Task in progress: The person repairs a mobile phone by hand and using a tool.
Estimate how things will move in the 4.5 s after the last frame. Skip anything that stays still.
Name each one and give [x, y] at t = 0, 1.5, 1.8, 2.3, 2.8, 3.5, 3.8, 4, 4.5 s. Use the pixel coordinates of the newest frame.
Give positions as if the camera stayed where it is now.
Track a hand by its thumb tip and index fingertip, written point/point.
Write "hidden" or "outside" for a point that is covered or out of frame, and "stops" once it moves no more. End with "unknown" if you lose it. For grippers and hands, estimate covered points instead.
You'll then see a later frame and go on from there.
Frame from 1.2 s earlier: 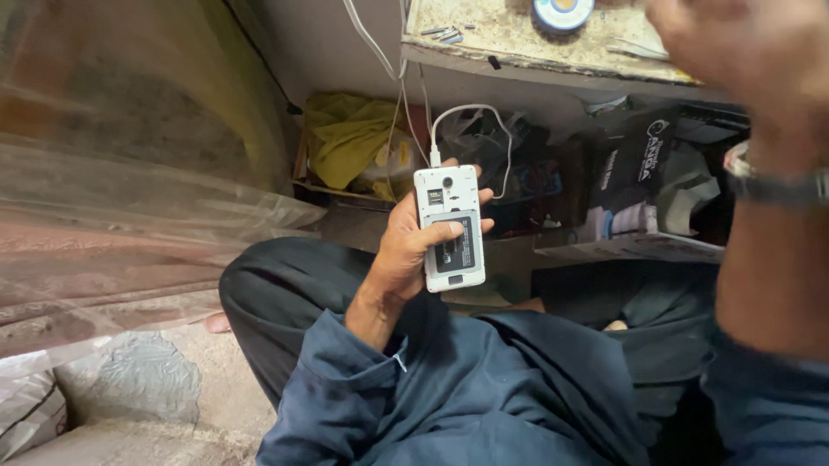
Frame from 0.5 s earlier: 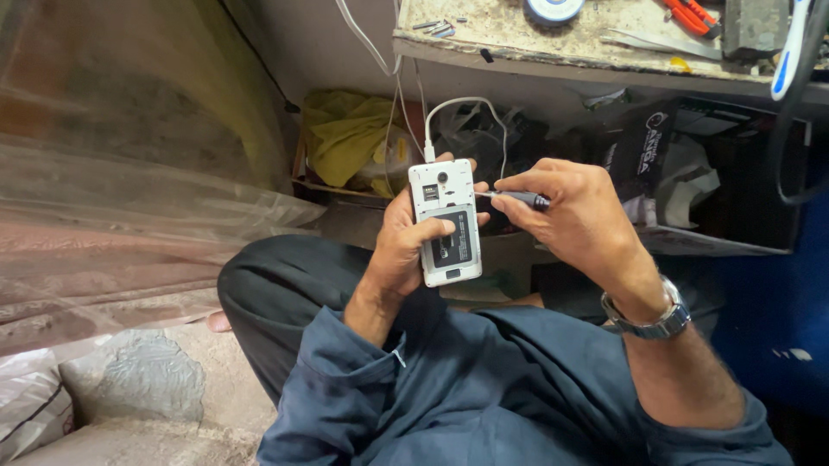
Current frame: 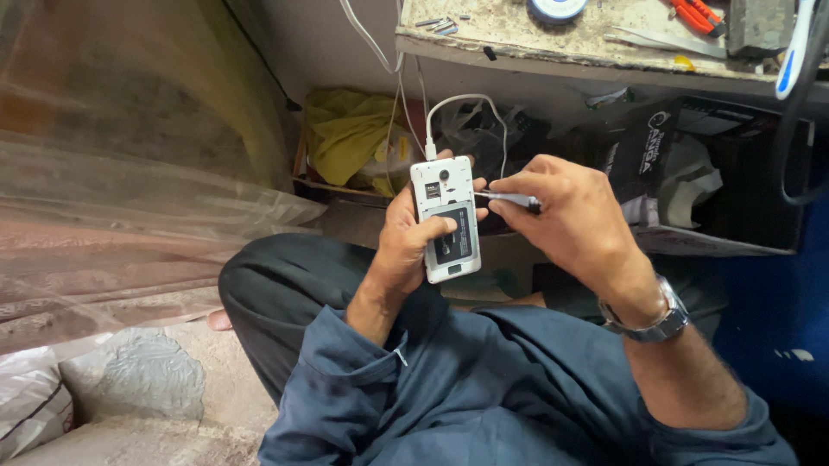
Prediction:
small grey precision screwdriver: [513, 199] [504, 194] [500, 190] [512, 183] [508, 191] [503, 193] [500, 192] [503, 189] outside
right hand: [496, 204]/[494, 186] [493, 202]/[501, 180] [497, 183]/[502, 175] [502, 194]/[502, 172] [493, 194]/[495, 183] [486, 196]/[494, 187] [486, 191]/[492, 184] [494, 187]/[501, 177] outside

